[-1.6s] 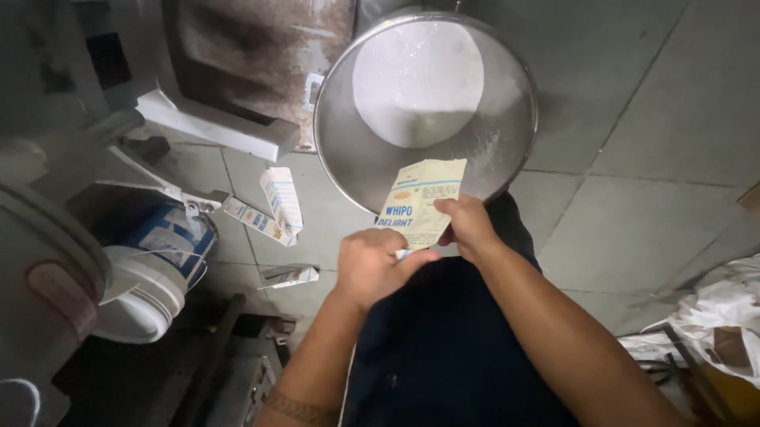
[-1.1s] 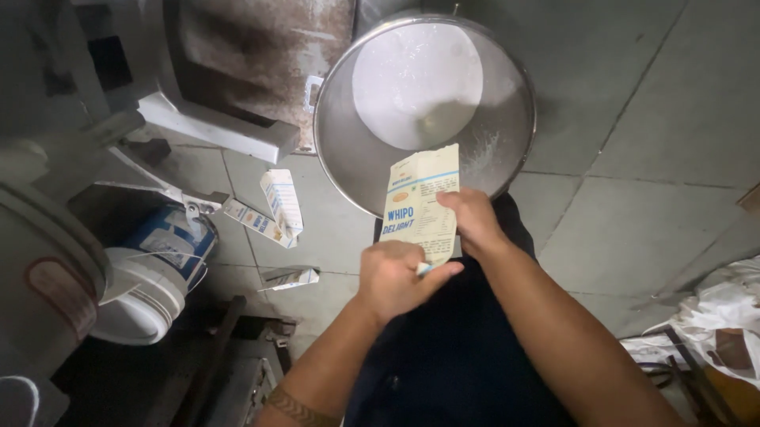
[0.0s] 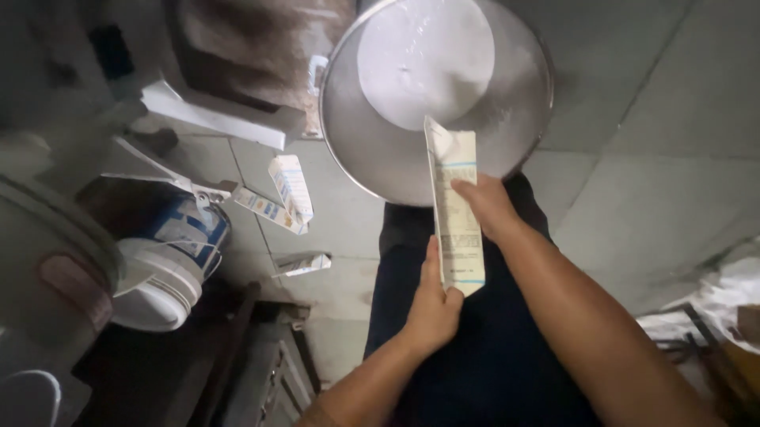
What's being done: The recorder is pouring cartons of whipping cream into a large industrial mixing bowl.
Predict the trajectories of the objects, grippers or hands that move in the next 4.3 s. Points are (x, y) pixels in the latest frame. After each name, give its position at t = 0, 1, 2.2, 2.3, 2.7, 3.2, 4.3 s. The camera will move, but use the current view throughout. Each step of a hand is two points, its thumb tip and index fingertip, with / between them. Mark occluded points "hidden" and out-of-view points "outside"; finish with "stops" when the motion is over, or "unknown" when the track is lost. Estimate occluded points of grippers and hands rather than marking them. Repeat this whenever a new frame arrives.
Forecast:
Whipo Delight cream carton: (456, 209) (442, 203) (430, 204) (429, 198) (418, 205) (409, 197) (430, 171)
left hand: (452, 291)/(430, 243) (427, 265)/(426, 249) (408, 251)/(432, 268) (415, 255)/(425, 275) (409, 250)/(421, 261) (399, 243)/(403, 263) (437, 234)/(450, 243)
right hand: (455, 184)/(448, 181) (469, 194)/(440, 184) (423, 182)/(416, 178) (421, 181)/(416, 175) (470, 191)/(474, 203) unknown

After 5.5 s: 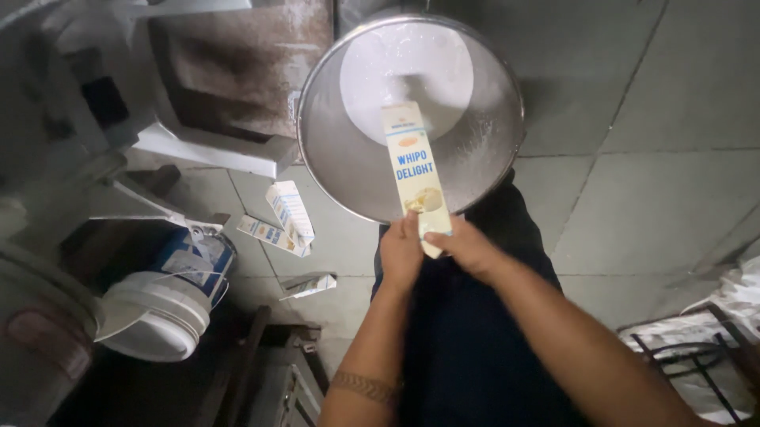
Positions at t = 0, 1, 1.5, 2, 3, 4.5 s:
Whipo Delight cream carton: (416, 176) (420, 197) (420, 193) (422, 198) (435, 204) (400, 178)
left hand: (412, 210)/(417, 217) (419, 222)/(421, 230) (405, 178)/(409, 195) (410, 169)/(410, 177) (412, 141)/(414, 158) (388, 219)/(400, 233)
right hand: (428, 229)/(420, 221) (426, 208)/(423, 208) (422, 203)/(420, 198) (431, 184)/(427, 203) (431, 164)/(427, 164) (475, 130)/(460, 140)

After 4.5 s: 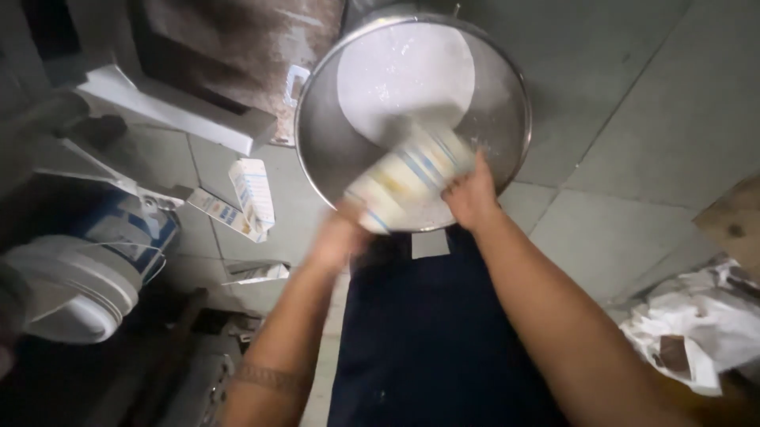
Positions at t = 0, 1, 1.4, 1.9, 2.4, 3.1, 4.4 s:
Whipo Delight cream carton: (410, 178) (377, 254) (244, 340) (244, 340) (244, 340) (244, 340) hidden
large wire whisk attachment: hidden hidden outside outside (319, 19) outside (509, 286)
left hand: (389, 216)/(394, 232) (396, 297)/(399, 297) (369, 394)/(357, 386) (560, 364)/(559, 350) (584, 301)/(583, 297) (459, 199)/(458, 189) (652, 307)/(653, 300)
right hand: (479, 147)/(455, 154) (591, 142)/(560, 143) (667, 110)/(652, 117) outside outside outside (439, 202)/(444, 199)

